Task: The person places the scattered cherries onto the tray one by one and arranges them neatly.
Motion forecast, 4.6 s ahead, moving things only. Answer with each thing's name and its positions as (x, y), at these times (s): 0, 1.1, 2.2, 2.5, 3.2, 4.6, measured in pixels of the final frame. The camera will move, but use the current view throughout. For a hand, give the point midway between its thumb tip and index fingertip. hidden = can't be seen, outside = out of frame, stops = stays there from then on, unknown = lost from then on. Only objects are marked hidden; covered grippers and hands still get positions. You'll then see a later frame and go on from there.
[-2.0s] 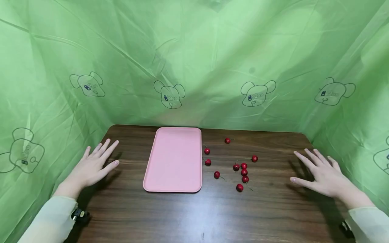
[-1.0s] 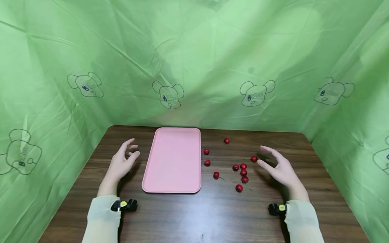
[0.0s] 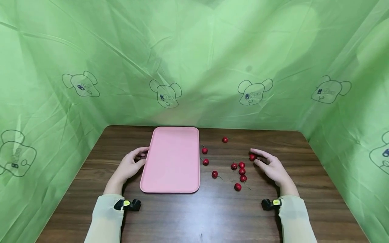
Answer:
red cherry: (252, 157) (251, 159) (250, 160) (251, 158) (247, 154) (173, 132)
right hand: (253, 156) (250, 158) (250, 161) (250, 160) (245, 155) (169, 134)

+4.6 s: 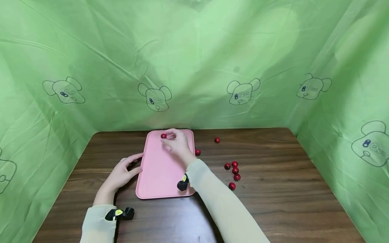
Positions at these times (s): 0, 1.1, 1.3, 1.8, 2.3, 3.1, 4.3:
red cherry: (164, 136) (151, 149) stops
right hand: (160, 138) (147, 151) (148, 150) (153, 142) (167, 134) (215, 127) (217, 139)

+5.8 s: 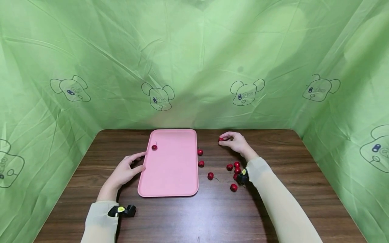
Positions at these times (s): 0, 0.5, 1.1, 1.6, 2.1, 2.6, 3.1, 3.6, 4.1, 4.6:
red cherry: (221, 140) (222, 139) (221, 136) (216, 134) (204, 133) (183, 137) (168, 142) (164, 145) stops
right hand: (219, 141) (221, 140) (218, 137) (213, 135) (202, 134) (179, 138) (164, 144) (161, 147) stops

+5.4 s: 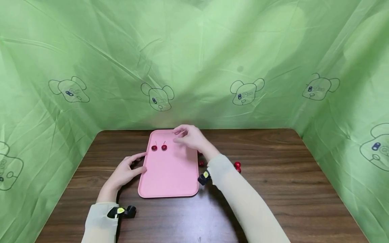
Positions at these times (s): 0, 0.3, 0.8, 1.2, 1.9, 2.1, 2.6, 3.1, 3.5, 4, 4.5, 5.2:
right hand: (172, 136) (193, 135) (225, 142) (239, 150) (240, 159) (239, 161) (238, 165) (238, 165) (236, 167) (239, 168) (241, 164) (240, 164)

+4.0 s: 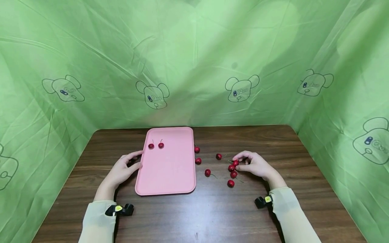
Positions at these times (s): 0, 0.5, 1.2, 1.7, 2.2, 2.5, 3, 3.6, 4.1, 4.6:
red cherry: (236, 163) (238, 158) (237, 159) (237, 159) (237, 158) (236, 158) (236, 154) (219, 136) (197, 130) (180, 133)
right hand: (235, 165) (237, 160) (237, 161) (237, 161) (237, 161) (236, 160) (236, 156) (217, 138) (195, 131) (177, 135)

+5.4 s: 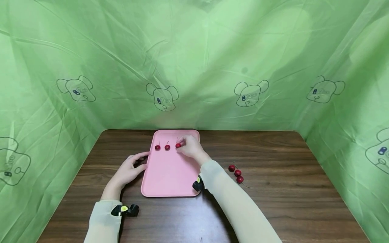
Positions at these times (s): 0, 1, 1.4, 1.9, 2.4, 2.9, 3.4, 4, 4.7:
right hand: (175, 148) (175, 146) (181, 141) (196, 136) (213, 138) (231, 148) (236, 159) (232, 165) (231, 168)

